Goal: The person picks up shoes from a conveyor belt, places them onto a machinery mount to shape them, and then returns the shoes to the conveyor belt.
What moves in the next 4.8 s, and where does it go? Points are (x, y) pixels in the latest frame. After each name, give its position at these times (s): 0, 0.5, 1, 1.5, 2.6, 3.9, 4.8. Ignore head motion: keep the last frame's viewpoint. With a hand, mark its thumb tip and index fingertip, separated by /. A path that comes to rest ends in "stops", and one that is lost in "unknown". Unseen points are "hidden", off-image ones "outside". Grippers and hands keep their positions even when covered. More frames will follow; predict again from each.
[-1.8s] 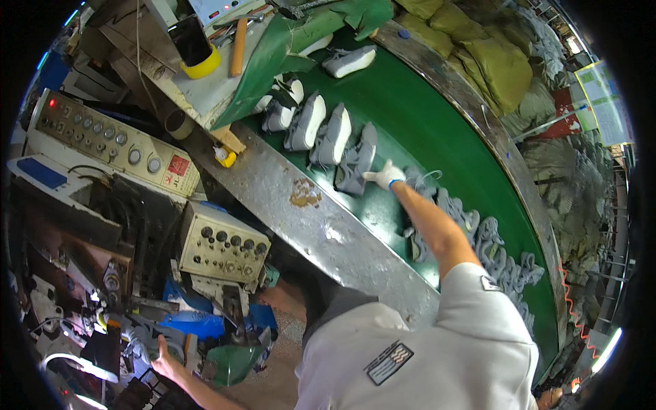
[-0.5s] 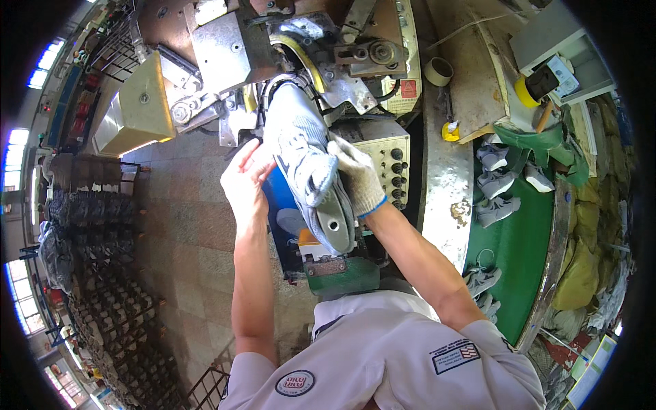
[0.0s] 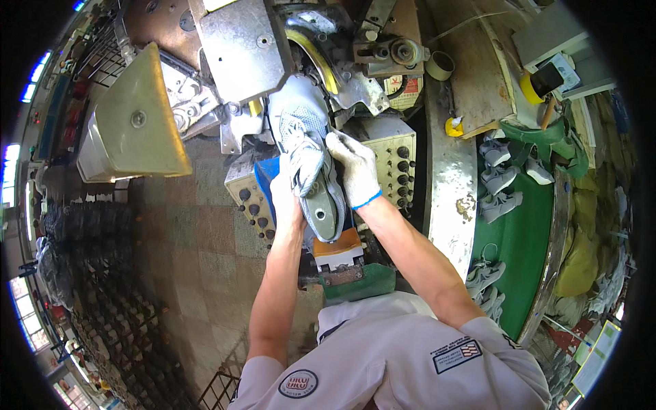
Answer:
gray sneaker with white sole: hidden hidden hidden (307, 223) (391, 240) (499, 200) (499, 200)
gray sneaker with white sole: (308, 156) (310, 154) (317, 158) (297, 227) stops
gray sneaker with white sole: (486, 275) (486, 275) (486, 275) (486, 275) (486, 275) (468, 246) (307, 155)
left hand: (287, 161)/(305, 155) (284, 155)/(303, 152) (288, 157)/(305, 153) (323, 237)/(307, 235) (412, 224)/(409, 218) (323, 202)/(312, 190) (277, 150)/(264, 139)
right hand: (331, 139)/(325, 134) (334, 138)/(323, 139) (335, 134)/(323, 142) (442, 195)/(423, 184) (449, 222)/(427, 212) (496, 258)/(476, 239) (333, 134)/(325, 126)

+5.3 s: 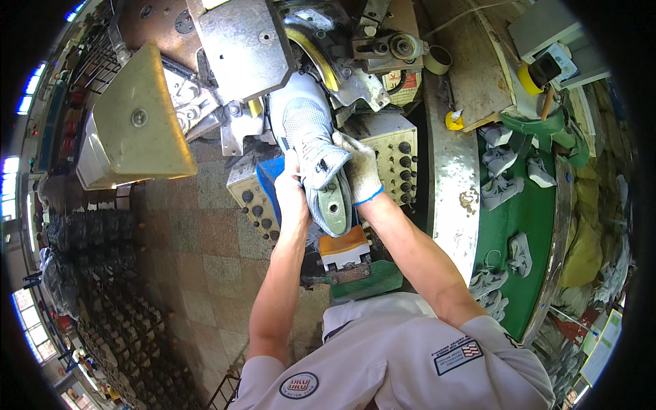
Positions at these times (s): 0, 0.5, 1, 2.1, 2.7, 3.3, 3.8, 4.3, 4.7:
gray sneaker with white sole: (303, 227) (304, 226) (306, 225) (387, 241) (502, 175) stops
gray sneaker with white sole: (313, 154) (319, 155) (328, 164) hidden (270, 163) (301, 227) (301, 227) (301, 227) hidden
gray sneaker with white sole: (488, 282) (488, 282) (488, 282) (488, 282) (488, 282) (476, 224) (364, 195) (309, 155) (309, 155)
left hand: (287, 154)/(309, 153) (291, 156)/(309, 151) (319, 236)/(301, 234) (405, 225)/(406, 221) (285, 158)/(262, 154) (344, 202)/(333, 194) (326, 173)/(326, 168) (275, 150)/(264, 136) (281, 160)/(307, 154)
right hand: (339, 135)/(327, 134) (334, 139)/(326, 145) (443, 188)/(422, 176) (449, 217)/(434, 212) (497, 230)/(505, 238) (499, 237)/(487, 221) (400, 187)/(382, 168) (335, 142)/(326, 125) (333, 144)/(323, 141)

